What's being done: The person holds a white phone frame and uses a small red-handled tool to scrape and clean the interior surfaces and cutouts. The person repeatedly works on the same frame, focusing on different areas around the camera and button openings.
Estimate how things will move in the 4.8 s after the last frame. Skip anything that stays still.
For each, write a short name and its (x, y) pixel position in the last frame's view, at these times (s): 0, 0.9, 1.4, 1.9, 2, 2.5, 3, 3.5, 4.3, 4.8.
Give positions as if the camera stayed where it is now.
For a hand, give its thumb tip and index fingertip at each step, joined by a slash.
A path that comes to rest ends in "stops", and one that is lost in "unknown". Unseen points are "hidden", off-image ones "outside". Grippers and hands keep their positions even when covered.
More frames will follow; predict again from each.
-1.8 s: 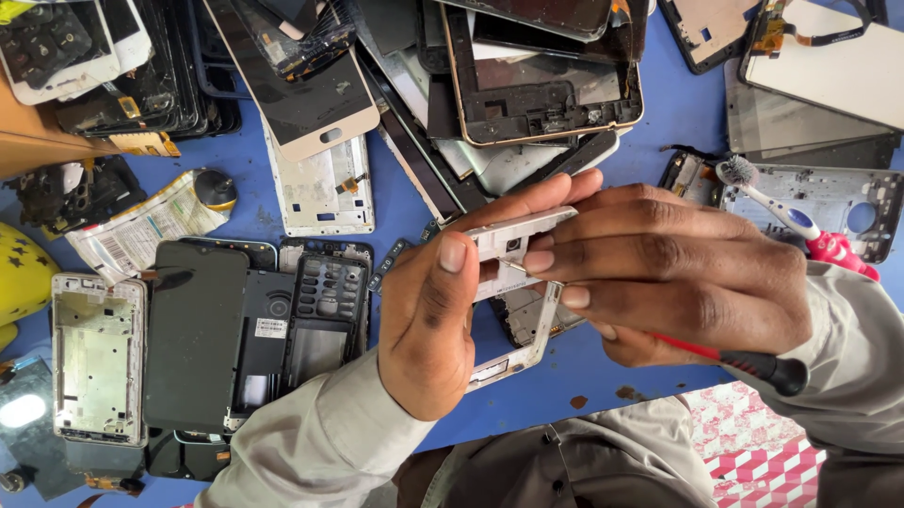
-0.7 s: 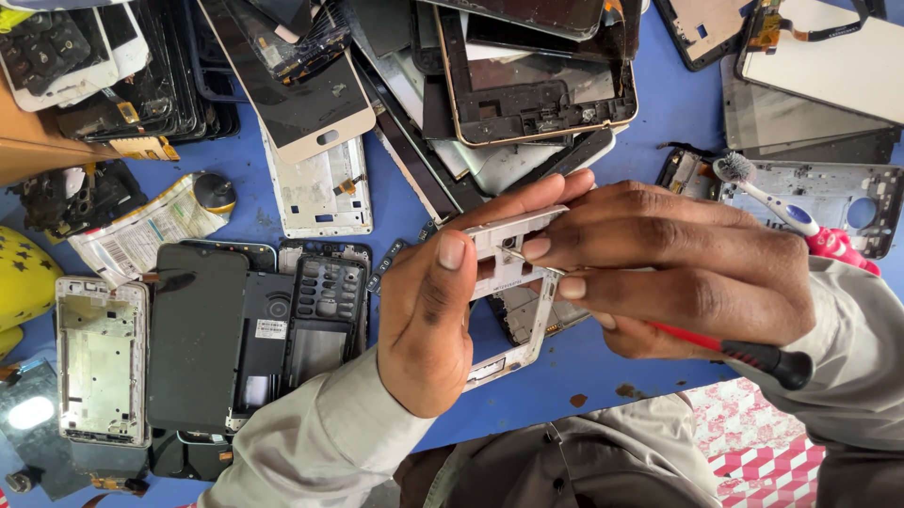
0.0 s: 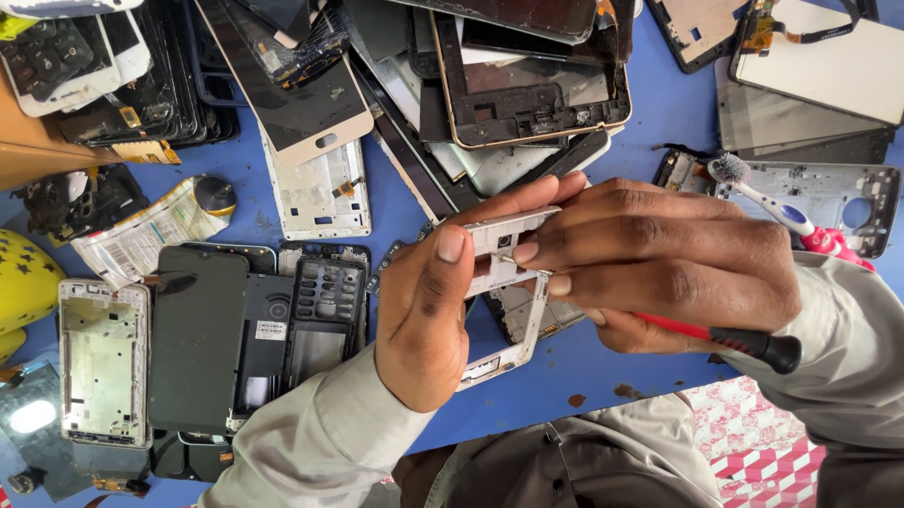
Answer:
right hand: (566, 281)/(569, 279) (563, 288)/(564, 278) (573, 282)/(566, 277) (571, 297)/(574, 274) (575, 304)/(575, 277) (572, 285)/(574, 274) (563, 292)/(569, 280) (567, 289)/(569, 279) (571, 285)/(570, 277) (575, 281)/(575, 278)

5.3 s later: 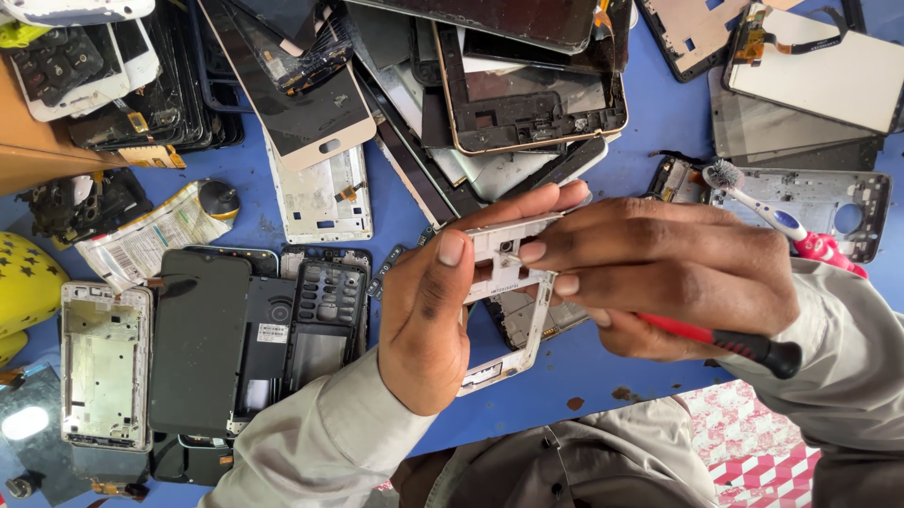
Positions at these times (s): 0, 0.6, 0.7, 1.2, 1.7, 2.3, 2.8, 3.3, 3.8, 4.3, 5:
red and black screwdriver: (662, 325) (665, 326) (671, 324) (665, 325) (667, 326) (668, 326) (668, 325) (673, 321) (659, 329) (626, 332) (664, 329)
right hand: (577, 284)/(577, 281) (579, 290)/(579, 286) (582, 287)/(582, 283) (579, 293)/(580, 285) (579, 292)/(575, 283) (574, 292)/(577, 282) (573, 290)/(576, 279) (580, 284)/(585, 277) (576, 289)/(578, 286) (548, 288)/(564, 277) (570, 283)/(576, 281)

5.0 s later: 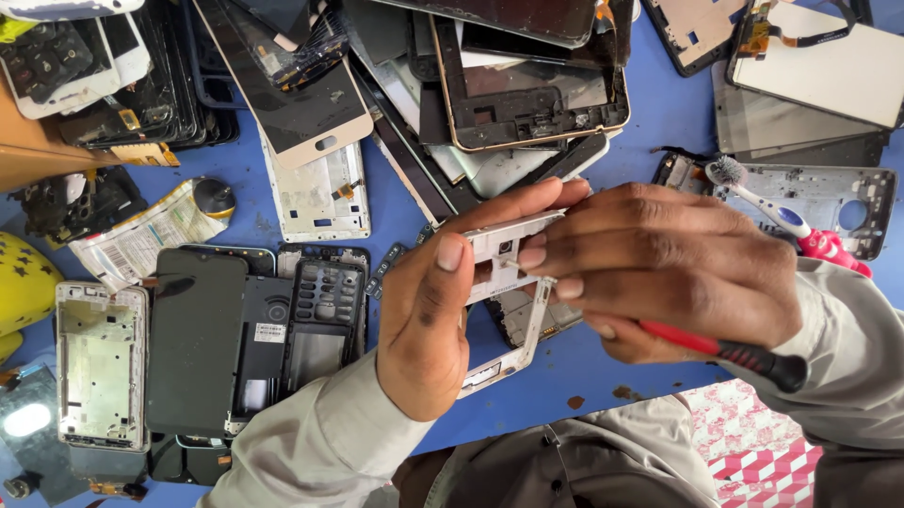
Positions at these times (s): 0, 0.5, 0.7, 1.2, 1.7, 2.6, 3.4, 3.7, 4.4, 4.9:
white phone frame: (501, 285) (498, 288) (498, 292) (497, 309) (498, 319) (497, 304) (513, 290) (510, 290) (512, 297) (517, 293)
red and black screwdriver: (665, 333) (661, 330) (661, 330) (654, 353) (710, 375) (772, 321) (662, 341) (655, 339) (658, 335) (662, 321)
left hand: (440, 241)/(541, 204) (438, 239)/(538, 203) (440, 242)/(536, 204) (441, 262)/(540, 223) (375, 297)/(539, 225) (406, 279)/(530, 182) (445, 227)/(564, 205) (451, 231)/(557, 191) (459, 235)/(551, 186) (468, 236)/(551, 181)
right hand: (570, 285)/(575, 284) (569, 292)/(569, 282) (571, 294)/(570, 288) (569, 337)/(571, 316) (651, 436)/(616, 326) (717, 363)/(675, 247) (567, 310)/(588, 290) (561, 308)/(586, 285) (570, 312)/(586, 290) (571, 288)/(587, 279)

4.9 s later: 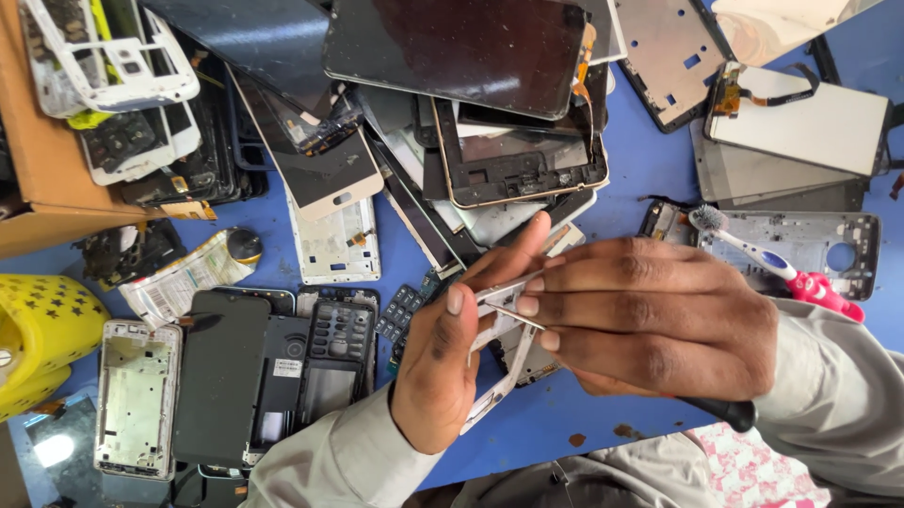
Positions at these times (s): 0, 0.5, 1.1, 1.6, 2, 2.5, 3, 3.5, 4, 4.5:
white phone frame: (500, 337) (506, 331) (510, 329) stops
red and black screwdriver: (630, 368) (631, 359) (640, 352) (638, 345) (643, 350) (641, 348) (643, 346) (653, 349) (662, 358) (661, 357)
left hand: (449, 288)/(536, 228) (454, 279)/(546, 223) (454, 276)/(550, 226) (458, 270)/(549, 221) (471, 267)/(555, 222) (466, 267)/(551, 220) (466, 269)/(552, 215) (464, 271)/(549, 218) (458, 271)/(544, 216) (460, 272)/(544, 212)
right hand: (550, 333)/(558, 328) (561, 348)/(560, 335) (565, 328)/(573, 318) (566, 322)/(575, 312) (562, 339)/(574, 325) (565, 335)/(575, 316) (562, 336)/(573, 319) (562, 319)/(574, 318) (573, 311)/(577, 318) (570, 308)/(574, 315)

